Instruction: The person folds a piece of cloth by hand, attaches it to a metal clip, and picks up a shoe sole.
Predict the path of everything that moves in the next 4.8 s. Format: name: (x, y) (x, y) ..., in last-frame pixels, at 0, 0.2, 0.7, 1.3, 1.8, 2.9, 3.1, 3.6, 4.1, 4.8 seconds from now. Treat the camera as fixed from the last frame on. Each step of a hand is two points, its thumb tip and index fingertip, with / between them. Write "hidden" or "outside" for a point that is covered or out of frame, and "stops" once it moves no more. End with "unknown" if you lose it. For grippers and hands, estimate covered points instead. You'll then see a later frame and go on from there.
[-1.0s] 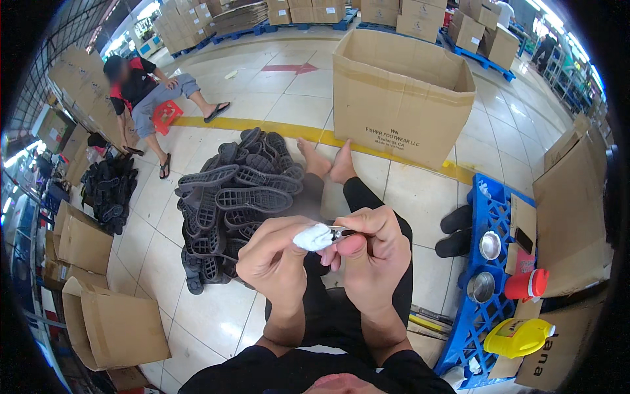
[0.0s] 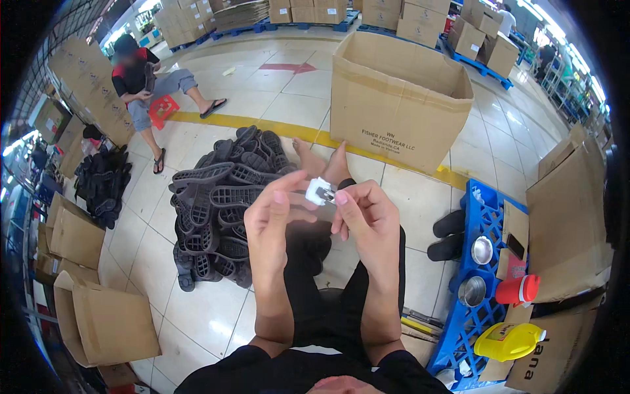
small white cloth: (316, 191) (314, 194) (318, 200) (326, 202) (332, 199) (342, 226) (341, 232) (329, 217) (364, 188) (429, 245)
metal clip: (328, 196) (324, 198) (325, 211) (328, 211) (331, 207) (350, 216) (353, 221) (344, 218) (368, 194) (428, 252)
left hand: (280, 188)/(300, 173) (300, 193)/(309, 184) (306, 200)/(314, 190) (315, 203)/(321, 190) (319, 199)/(326, 186) (334, 221)/(330, 206) (331, 223)/(327, 212) (343, 230)/(329, 199) (319, 210)/(318, 208) (361, 258)/(358, 253)
right hand: (344, 193)/(344, 202) (339, 197)/(338, 199) (318, 220)/(323, 228) (324, 212)/(327, 235) (326, 210)/(328, 231) (342, 215)/(335, 196) (351, 219)/(344, 196) (347, 217)/(348, 197) (371, 197)/(366, 198) (433, 247)/(426, 241)

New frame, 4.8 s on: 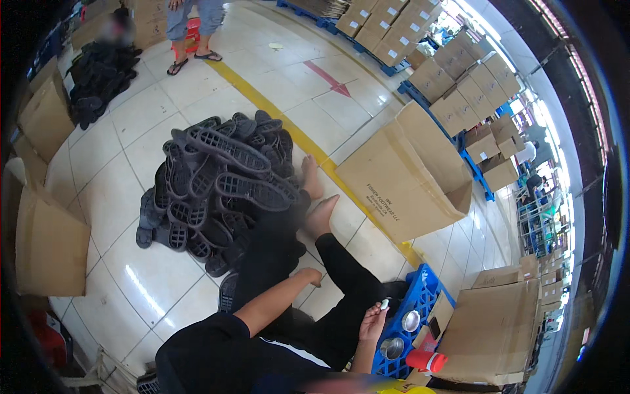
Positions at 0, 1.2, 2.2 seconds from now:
small white cloth: (385, 303) (369, 296) (370, 303)
metal clip: (382, 308) (368, 300) (370, 309)
black shoe sole: (254, 191) (259, 171) (290, 284)
left hand: (316, 286)/(313, 280) (251, 165)/(243, 164) (290, 271)/(292, 275)
right hand: (388, 306)/(383, 300) (372, 305)/(368, 306) (377, 316)/(374, 315)

